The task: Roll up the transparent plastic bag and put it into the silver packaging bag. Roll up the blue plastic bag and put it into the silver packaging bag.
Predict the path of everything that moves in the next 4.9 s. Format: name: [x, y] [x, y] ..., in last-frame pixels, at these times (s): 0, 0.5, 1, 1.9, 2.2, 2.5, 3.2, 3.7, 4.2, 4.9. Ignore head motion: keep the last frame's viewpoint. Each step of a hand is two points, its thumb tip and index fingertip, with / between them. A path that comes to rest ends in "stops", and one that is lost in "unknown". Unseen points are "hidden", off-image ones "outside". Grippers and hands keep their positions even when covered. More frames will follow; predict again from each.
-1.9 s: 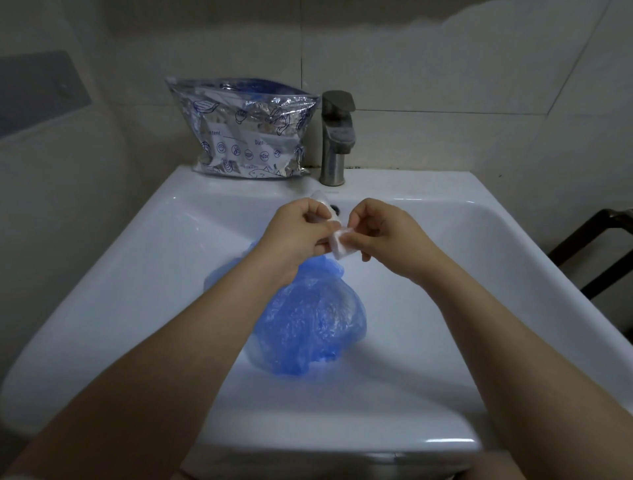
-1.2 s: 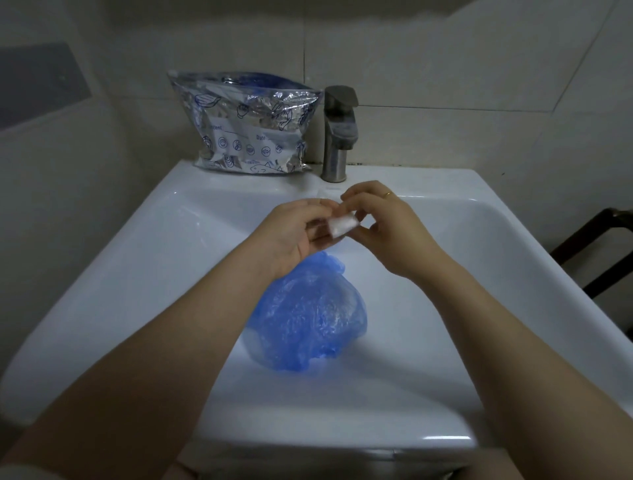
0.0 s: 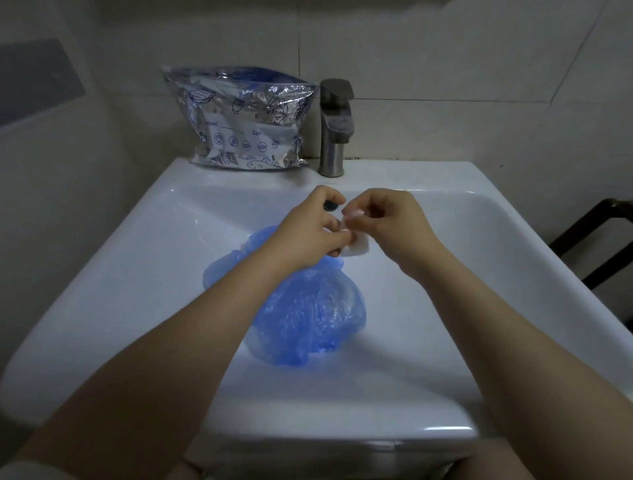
transparent plastic bag: [354, 236] [335, 226] [331, 185] [245, 68] hidden hidden hidden hidden hidden hidden
blue plastic bag: [309, 315] [309, 315] [309, 315] [309, 315] [309, 315] [309, 315] [311, 318] [362, 230] [337, 224] [349, 223]
left hand: [350, 234]/[346, 204] [326, 219]/[336, 216] [339, 196]/[335, 188] [237, 88]/[237, 80] [242, 86]/[245, 90] [241, 76]/[245, 77] [277, 141]/[289, 142] [338, 214]/[332, 205] [298, 203]/[304, 206] [331, 200]/[300, 169]
right hand: [347, 218]/[344, 216] [329, 230]/[325, 220] [339, 181]/[327, 179] [253, 56]/[249, 55] [266, 97]/[269, 107] [272, 70]/[256, 65] [318, 297]/[325, 272] [385, 206]/[369, 203] [338, 250]/[346, 194] [388, 224]/[369, 219]

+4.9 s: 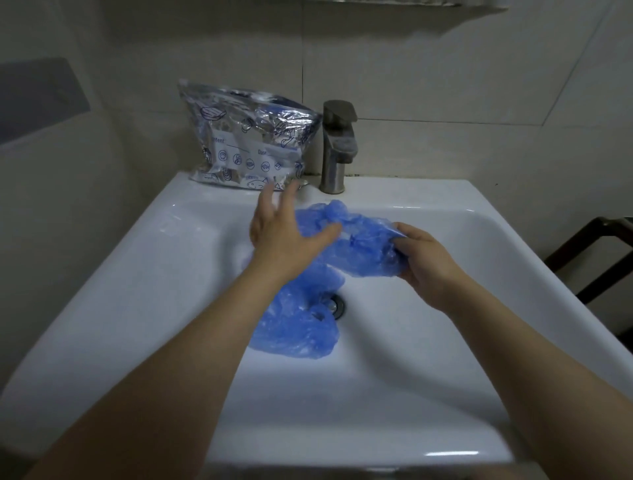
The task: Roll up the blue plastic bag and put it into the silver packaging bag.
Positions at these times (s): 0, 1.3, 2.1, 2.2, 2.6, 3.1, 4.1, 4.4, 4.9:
blue plastic bag: [351, 241] [326, 256] [354, 237] [347, 233] [360, 238] [348, 236] [408, 189] [359, 205] [328, 198]
left hand: [335, 219]/[304, 188] [286, 217]/[283, 212] [280, 221]/[286, 216] [263, 221]/[275, 214] [282, 204]/[297, 199] [311, 197]/[324, 185] [342, 203]/[357, 219] [320, 214]/[332, 218] [311, 197]/[322, 184]
right hand: [390, 243]/[371, 238] [352, 254]/[363, 259] [421, 218]/[406, 213] [416, 211]/[403, 204] [442, 209]/[413, 212] [388, 251]/[384, 251] [371, 250]/[357, 223] [334, 274]/[327, 247] [368, 231]/[364, 237]

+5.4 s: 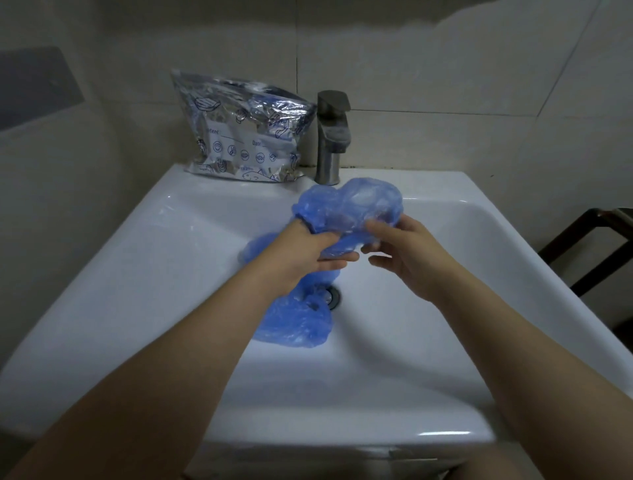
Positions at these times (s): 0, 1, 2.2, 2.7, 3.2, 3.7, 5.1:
blue plastic bag: [349, 210] [352, 211] [373, 187] [364, 213] [360, 188] [354, 240] [356, 239]
left hand: [343, 229]/[349, 217] [334, 221]/[334, 216] [319, 224]/[333, 204] [325, 220]/[330, 224] [325, 220]/[330, 212] [341, 226]/[321, 231] [339, 229]/[341, 214]
right hand: [365, 220]/[358, 221] [375, 221]/[369, 220] [412, 222]/[403, 208] [385, 214]/[385, 210] [405, 210]/[411, 203] [378, 234]/[398, 230] [378, 239]/[389, 232]

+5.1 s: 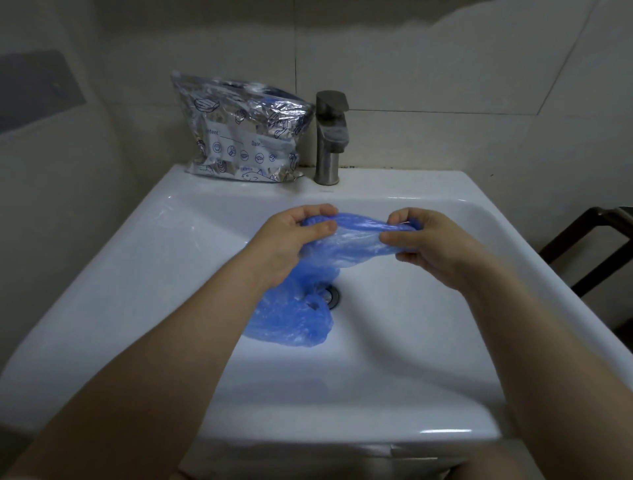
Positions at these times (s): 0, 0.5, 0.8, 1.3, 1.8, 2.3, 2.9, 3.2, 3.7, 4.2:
blue plastic bag: [354, 239] [351, 244] [352, 225] [352, 236] [360, 226] [349, 237] [353, 228] [339, 222] [323, 227] [321, 236]
left hand: [337, 229]/[339, 214] [323, 231]/[326, 234] [316, 218]/[341, 212] [337, 240]/[344, 221] [336, 226]/[347, 216] [346, 241]/[340, 238] [334, 234]/[338, 221] [325, 212]/[328, 207] [293, 197]/[289, 187] [310, 211]/[321, 214]
right hand: [376, 238]/[387, 231] [376, 237]/[376, 240] [394, 213]/[390, 210] [370, 239]/[373, 235] [385, 226]/[384, 222] [360, 233]/[365, 242] [372, 235]/[369, 229] [361, 234]/[366, 243] [344, 251]/[346, 248] [342, 258]/[330, 268]

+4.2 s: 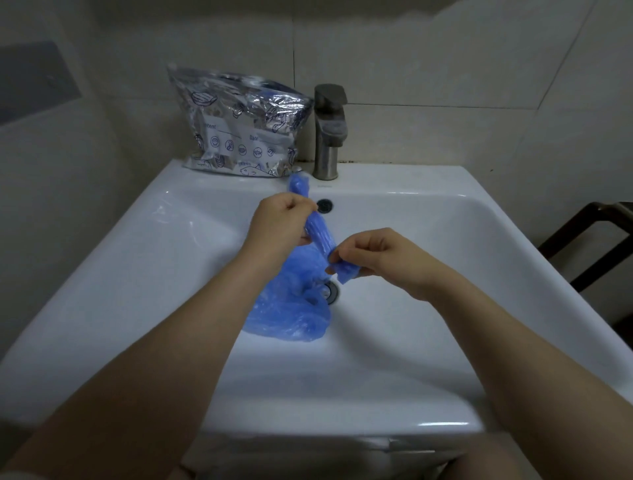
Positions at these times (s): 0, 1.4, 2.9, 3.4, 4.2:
blue plastic bag: [319, 231] [327, 219] [350, 218] [359, 234] [337, 238]
left hand: [308, 205]/[319, 208] [331, 226]/[331, 212] [344, 205]/[360, 216] [360, 236]/[355, 217] [327, 228]/[346, 230]
right hand: [341, 252]/[329, 262] [345, 250]/[331, 227] [354, 227]/[361, 234] [365, 220]/[356, 226] [336, 246]/[331, 231]

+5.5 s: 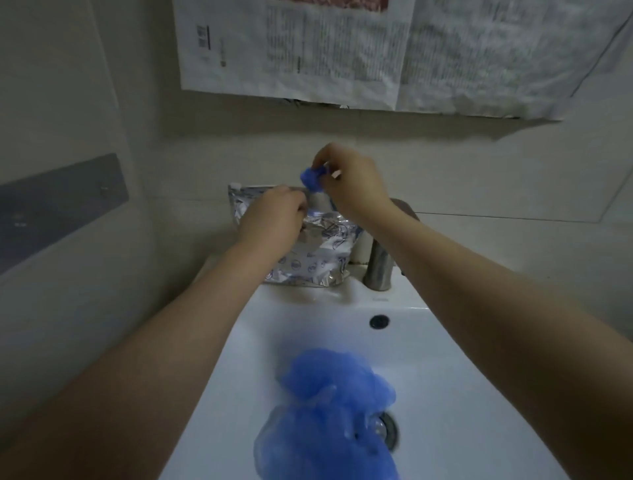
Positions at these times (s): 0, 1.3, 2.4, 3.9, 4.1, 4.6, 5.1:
blue plastic bag: [336, 378] [336, 378] [375, 316] [355, 334] [355, 335] [364, 322] [403, 349]
left hand: [299, 204]/[300, 204] [316, 259]/[301, 245] [425, 380]/[397, 344] [361, 363]/[351, 337] [343, 357]/[339, 335] [377, 367]/[372, 344] [405, 416]/[390, 412]
right hand: [326, 174]/[314, 166] [336, 187]/[326, 180] [434, 348]/[411, 339] [422, 390]/[418, 378] [446, 357]/[440, 316] [428, 378]/[451, 387] [475, 357]/[467, 361]

